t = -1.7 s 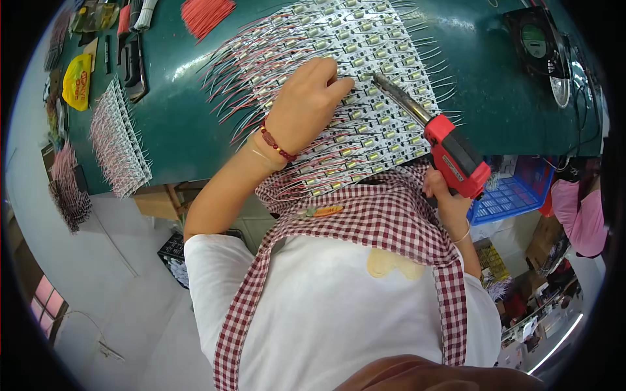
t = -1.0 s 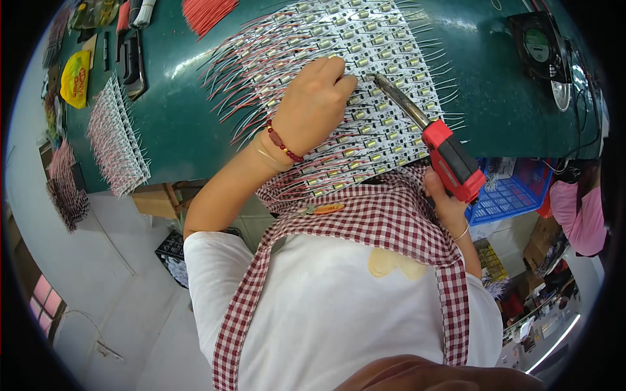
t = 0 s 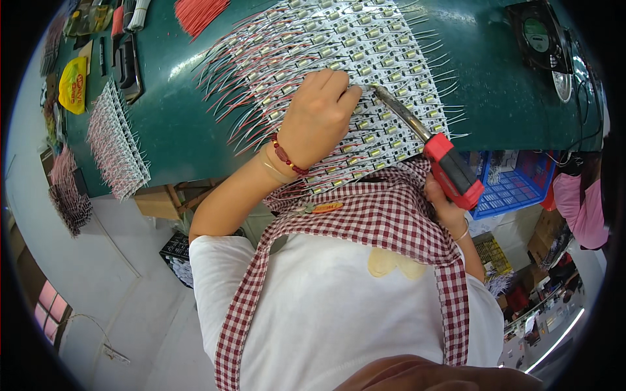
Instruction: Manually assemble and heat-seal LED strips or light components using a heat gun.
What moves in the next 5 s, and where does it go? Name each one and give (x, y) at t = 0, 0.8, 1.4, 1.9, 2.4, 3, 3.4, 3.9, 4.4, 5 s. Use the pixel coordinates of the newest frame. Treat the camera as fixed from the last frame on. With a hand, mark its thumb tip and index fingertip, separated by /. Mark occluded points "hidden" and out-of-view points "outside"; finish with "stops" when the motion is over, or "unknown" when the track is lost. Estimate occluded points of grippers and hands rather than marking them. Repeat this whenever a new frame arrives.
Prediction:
red and black soldering gun: (444, 158) (455, 160) (447, 170) (451, 174) (452, 174) (440, 170) (462, 169) (458, 179) (445, 181) (455, 187)
left hand: (347, 101)/(359, 92) (344, 103)/(359, 93) (349, 116)/(363, 108) (349, 117)/(364, 107) (350, 115)/(364, 107) (350, 116)/(364, 107) (350, 115)/(363, 107) (355, 120)/(374, 115) (356, 125)/(372, 119) (356, 128)/(372, 122)
right hand: (421, 185)/(426, 174) (437, 182)/(434, 186) (425, 195)/(428, 188) (428, 196)/(430, 187) (424, 197)/(429, 186) (420, 194)/(425, 182) (434, 198)/(434, 189) (435, 204)/(432, 196) (426, 204)/(427, 194) (431, 208)/(432, 198)

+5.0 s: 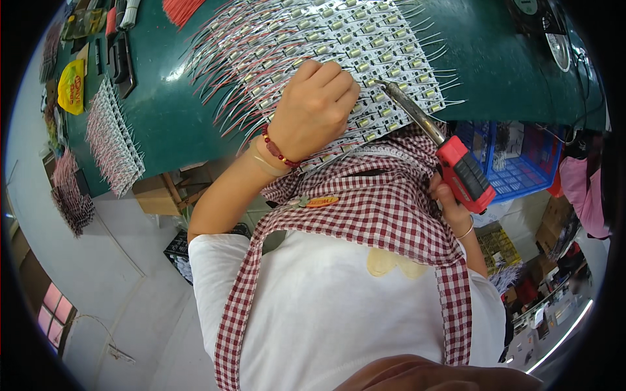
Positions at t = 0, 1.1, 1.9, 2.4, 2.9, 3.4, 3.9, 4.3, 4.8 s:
red and black soldering gun: (457, 162) (452, 171) (455, 170) (464, 174) (449, 180) (449, 182) (455, 181) (457, 183) (449, 186)
left hand: (342, 99)/(358, 90) (347, 111)/(360, 102) (348, 111)/(361, 102) (320, 105)/(341, 93) (353, 123)/(368, 114) (354, 127)/(369, 116) (354, 126)/(368, 115) (347, 116)/(365, 107) (355, 131)/(370, 123)
right hand: (433, 186)/(433, 176) (427, 196)/(430, 184) (429, 193)/(432, 181) (434, 196)/(435, 190) (428, 201)/(431, 192) (427, 201)/(430, 193) (432, 201)/(433, 193) (433, 204)/(433, 195) (429, 207)/(431, 201)

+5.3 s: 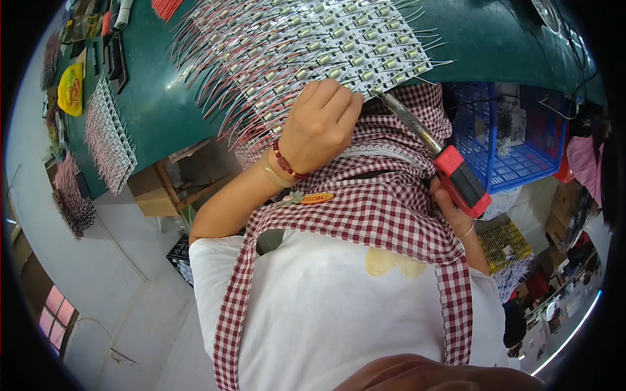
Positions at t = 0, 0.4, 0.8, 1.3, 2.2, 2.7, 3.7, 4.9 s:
red and black soldering gun: (453, 169) (450, 168) (438, 166) (496, 116) (511, 83) (528, 85) (483, 3) outside
small bunch of red wires: hidden hidden hidden hidden hidden hidden (211, 22) (352, 39)
left hand: (348, 108)/(361, 96) (345, 108)/(358, 96) (334, 111)/(346, 99) (302, 91)/(312, 72) outside (180, 4)/outside (209, 17)/(219, 11) (341, 50)/(347, 49)
right hand: (430, 192)/(433, 181) (429, 190)/(433, 180) (422, 189)/(428, 169) (480, 148)/(464, 146) (499, 114)/(474, 109) (510, 107)/(488, 106) (450, 37)/(442, 33) (357, 41)/(366, 18)

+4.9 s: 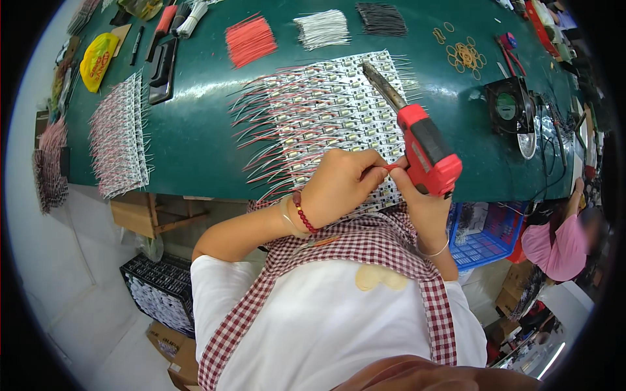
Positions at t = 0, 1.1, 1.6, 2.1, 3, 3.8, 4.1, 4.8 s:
red and black soldering gun: (422, 140) (419, 95) (408, 94) (409, 95) (430, 108) (418, 113) (415, 113) (435, 115)
small bunch of red wires: (388, 168) (334, 71) (337, 72) (338, 72) (341, 73) (343, 82) stops
left hand: (379, 173)/(381, 172) (324, 70)/(334, 66) (324, 72)/(337, 67) (324, 70)/(337, 68) (327, 72)/(337, 68) (329, 83)/(339, 79) stops
right hand: (392, 173)/(403, 157) (409, 119)/(411, 130) (399, 119)/(401, 126) (398, 120)/(402, 123) (419, 131)/(420, 138) (405, 137)/(407, 140) (402, 138)/(405, 140) (419, 141)/(421, 147)

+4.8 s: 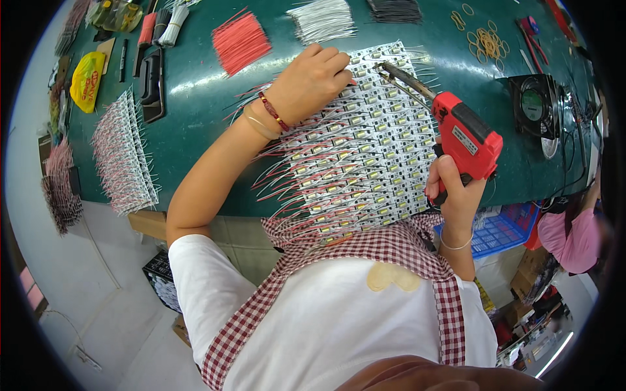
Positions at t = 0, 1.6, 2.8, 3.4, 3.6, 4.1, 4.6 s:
red and black soldering gun: (459, 126) (441, 158) (435, 161) (454, 172) (449, 177) (438, 177) (439, 178)
small bunch of red wires: (352, 82) (361, 108) (361, 110) (368, 114) (367, 123) stops
left hand: (337, 81)/(348, 77) (345, 109)/(357, 105) (347, 111)/(358, 106) (351, 118)/(363, 111) (351, 125)/(367, 119) stops
right hand: (440, 157)/(441, 162) (429, 184)/(427, 199) (423, 186)/(422, 198) (440, 195)/(434, 211) (429, 205)/(429, 204) (424, 200)/(424, 212) (419, 208)/(427, 197)

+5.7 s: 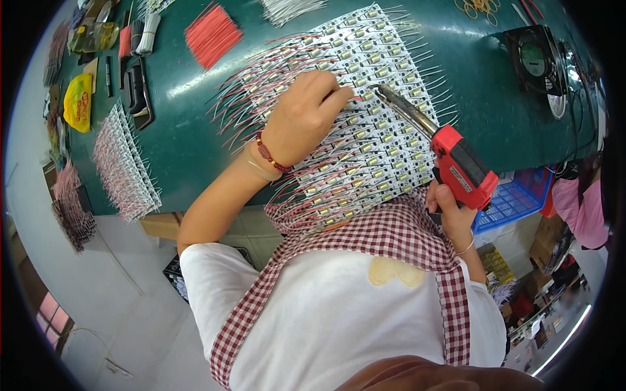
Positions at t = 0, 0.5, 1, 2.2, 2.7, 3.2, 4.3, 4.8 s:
red and black soldering gun: (456, 157) (444, 163) (446, 163) (440, 165) (449, 165) (458, 160) stops
small bunch of red wires: (355, 98) (358, 103) (357, 104) (358, 105) (359, 107) (357, 104) (405, 187) (404, 173)
left hand: (337, 105)/(348, 96) (344, 110)/(355, 101) (345, 110)/(358, 102) (345, 110)/(352, 103) (342, 111)/(354, 103) (343, 107)/(350, 99) (405, 192)/(402, 189) (388, 174)/(392, 168)
right hand: (437, 185)/(433, 168) (424, 194)/(426, 191) (424, 195)/(426, 190) (417, 196)/(420, 187) (432, 190)/(428, 204) (437, 187)/(435, 167) (417, 189)/(418, 181) (418, 188)/(421, 180)

